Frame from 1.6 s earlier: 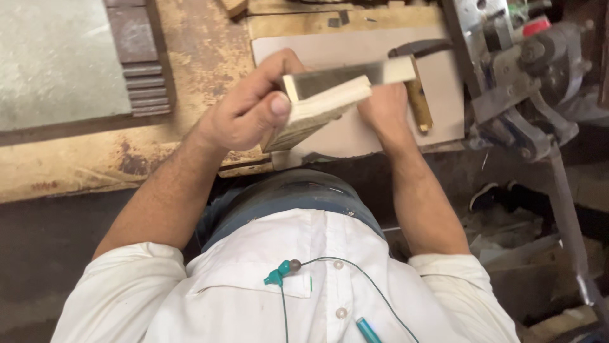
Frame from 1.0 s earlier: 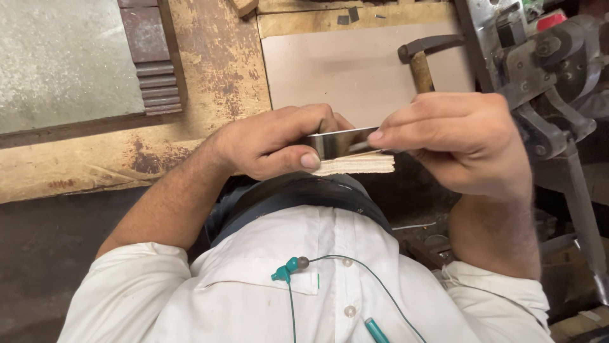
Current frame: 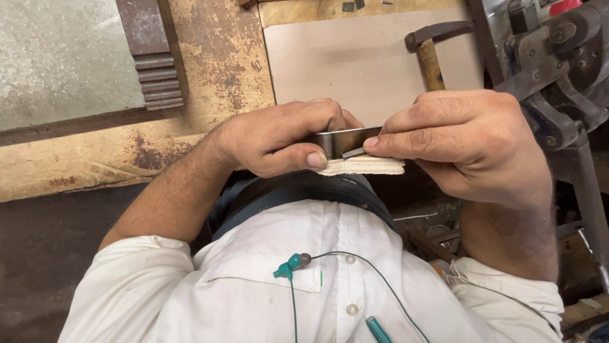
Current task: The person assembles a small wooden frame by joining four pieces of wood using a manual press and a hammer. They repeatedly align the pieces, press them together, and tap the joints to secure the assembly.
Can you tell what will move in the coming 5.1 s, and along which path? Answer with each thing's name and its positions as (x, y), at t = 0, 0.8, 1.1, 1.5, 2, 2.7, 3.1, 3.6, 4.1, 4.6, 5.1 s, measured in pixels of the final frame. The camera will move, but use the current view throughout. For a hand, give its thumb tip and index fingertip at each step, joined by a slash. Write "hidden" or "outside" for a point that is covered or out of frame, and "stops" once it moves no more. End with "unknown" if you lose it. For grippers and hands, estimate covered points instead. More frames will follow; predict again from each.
printed plywood piece: (362, 167) (343, 156) (346, 145) (358, 76) (323, 106) stops
bent steel strip: (343, 142) (340, 89) (304, 106) (170, 202) (172, 140) (217, 128) (220, 125) (241, 133) (246, 133) (246, 135) (242, 132)
wooden-handled hammer: (429, 59) (429, 59) (429, 59) (429, 59) (429, 59) (429, 59) (431, 32) (374, 101) (301, 189) (301, 201) (276, 188)
thin metal file: (356, 152) (400, 88) (423, 54) (423, 54) (423, 54) (423, 54) (423, 54) hidden hidden hidden hidden
grooved steel block: (146, 34) (146, 34) (146, 34) (183, 71) (209, 96) (229, 115) stops
left hand: (322, 163)/(339, 147) (293, 132)/(321, 115) (287, 136)/(308, 106) (174, 223)/(176, 210) (198, 175)/(185, 169) (230, 169)/(219, 164) (232, 158)/(226, 157) (246, 165)/(238, 169) (253, 153)/(236, 162) (251, 154)/(236, 164) (252, 158)/(236, 165)
right hand: (391, 146)/(370, 143) (397, 96)/(400, 83) (340, 148)/(336, 114) (376, 81)/(383, 49) unknown

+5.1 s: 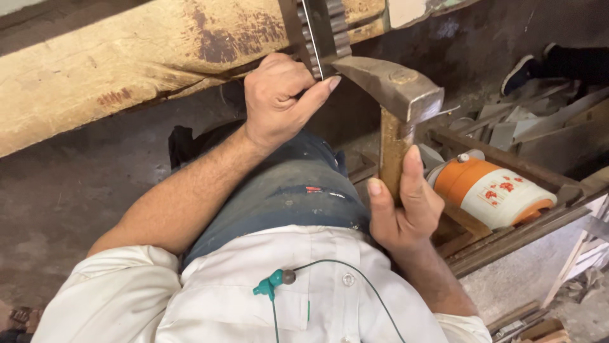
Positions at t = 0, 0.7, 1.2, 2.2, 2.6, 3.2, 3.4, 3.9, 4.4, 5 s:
bent steel strip: (321, 40) (322, 36) (323, 30) (322, 31) (321, 25) (323, 35) stops
wooden-handled hammer: (397, 124) (390, 129) (398, 137) (395, 124) (401, 119) (432, 155) (421, 152) (382, 136) (393, 132) (398, 131)
right hand: (379, 181)/(415, 149) (372, 180)/(410, 149) (379, 191)/(416, 163) (381, 179)/(415, 146) (385, 181)/(422, 150) (394, 200)/(446, 188) (387, 195)/(429, 170) (372, 182)/(406, 153) (382, 190)/(413, 157) (387, 183)/(414, 158)

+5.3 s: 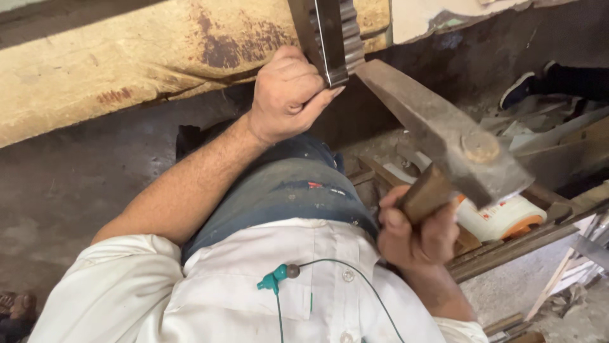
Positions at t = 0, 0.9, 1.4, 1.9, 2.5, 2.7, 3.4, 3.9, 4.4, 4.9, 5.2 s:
printed plywood piece: (495, 1) (495, 1) (495, 1) (495, 1) (447, 25) (423, 16) (392, 10) (399, 52) (400, 120) (398, 98) (365, 64)
bent steel strip: (331, 44) (330, 42) (332, 39) (337, 36) (326, 20) (323, 45) outside (347, 20) (345, 11) (306, 97) (203, 148)
wooden-handled hammer: (442, 173) (390, 138) (461, 112) outside (564, 30) stops
left hand: (338, 91)/(322, 93) (334, 94)/(319, 95) (333, 93)/(321, 91) (322, 11)/(329, 32) outside outside outside (355, 5)/outside (327, 1)/(331, 11) (286, 90)/(290, 42) (223, 173)/(196, 125)
right hand: (392, 202)/(438, 173) (377, 191)/(409, 162) (421, 168)/(465, 130) (509, 37)/outside (410, 57)/(436, 3) (382, 48)/outside (389, 76)/outside (398, 85)/(421, 10) (413, 91)/(448, 24) (429, 72)/(431, 20) (434, 39)/(444, 1)

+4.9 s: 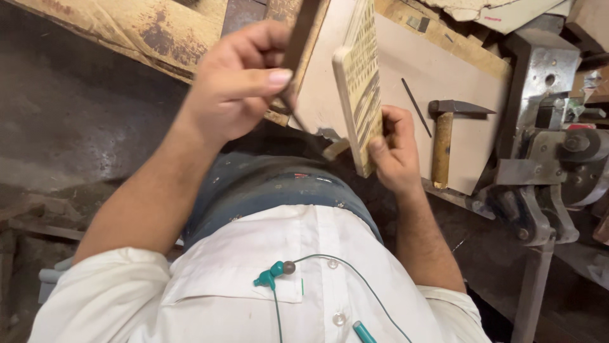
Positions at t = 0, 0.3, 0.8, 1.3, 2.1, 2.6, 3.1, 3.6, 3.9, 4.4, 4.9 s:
printed plywood piece: (361, 91) (338, 88) (382, 96) stops
bent steel strip: (288, 91) (203, 65) (281, 86) (304, 94) (298, 95) (299, 102) (301, 104) (305, 100) (305, 104) (304, 101) (302, 96)
wooden-handled hammer: (443, 138) (443, 138) (473, 129) (377, 159) (323, 152) (328, 158) (338, 183) (333, 163) (360, 202) (329, 162) (366, 169)
left hand: (279, 75)/(295, 50) (206, 94)/(208, 46) (285, 73)/(286, 62) (312, 72)/(301, 72) (309, 77)/(299, 79) (306, 83)/(296, 78) (311, 83)/(299, 81) (314, 82)/(299, 82) (313, 83)/(299, 79) (314, 83)/(302, 81) (311, 82)/(304, 73)
right hand: (366, 140)/(375, 110) (372, 128)/(384, 107) (463, 156)/(478, 155) (351, 202)/(390, 183) (305, 211)/(333, 190) (303, 211)/(334, 188) (306, 217)/(344, 198) (306, 214)/(344, 197) (315, 217)/(350, 199) (307, 211)/(338, 189) (335, 207)/(373, 188)

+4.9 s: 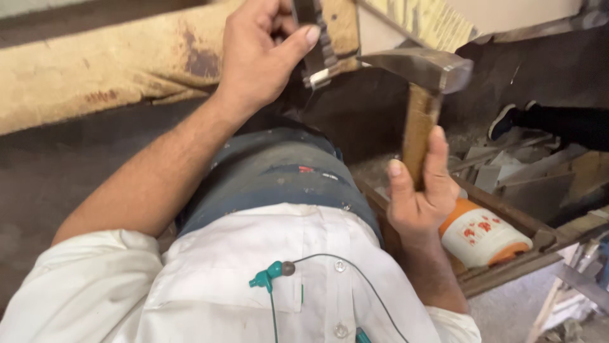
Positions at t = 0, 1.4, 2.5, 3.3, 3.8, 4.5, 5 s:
printed plywood piece: (419, 17) (327, 42) (326, 42) (299, 58) (339, 36) (333, 38) (345, 25)
bent steel strip: (313, 52) (307, 55) (287, 16) (325, 31) (366, 10) (345, 19) (368, 19)
wooden-handled hammer: (423, 110) (462, 9) stops
left hand: (315, 29)/(303, 22) outside (266, 18)/(276, 8) outside outside (266, 42)/outside (276, 32)/outside
right hand: (399, 162)/(440, 125) (366, 115)/(381, 30) (374, 107)/(395, 36) (395, 104)/(367, 47) (384, 70)/(395, 32) (381, 85)/(409, 31) (394, 88)/(436, 48)

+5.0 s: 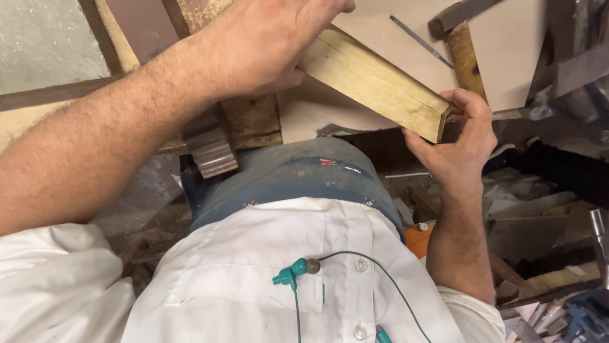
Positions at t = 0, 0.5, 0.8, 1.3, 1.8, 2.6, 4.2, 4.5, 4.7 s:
printed plywood piece: (371, 81) (374, 84) (373, 83) (371, 82) (374, 77) (398, 78) (340, 66) (325, 66) (328, 72)
bent steel strip: (390, 63) (395, 68) (394, 70) (392, 65) (389, 62) (421, 66) (329, 88) (318, 89) (319, 95)
left hand: (297, 69)/(343, 8) (308, 53)/(337, 21) (309, 47)/(338, 23) (307, 39)/(342, 15) (311, 64)/(318, 13) (356, 98)/(347, 70) (255, 45)/(285, 15) (231, 32)/(244, 12) (257, 26)/(256, 14)
right hand: (407, 125)/(454, 94) (403, 127)/(458, 101) (405, 130)/(457, 100) (400, 127)/(457, 96) (395, 127)/(438, 87) (400, 133)/(437, 111) (378, 135)/(418, 77) (374, 123)/(393, 81) (379, 125)/(392, 86)

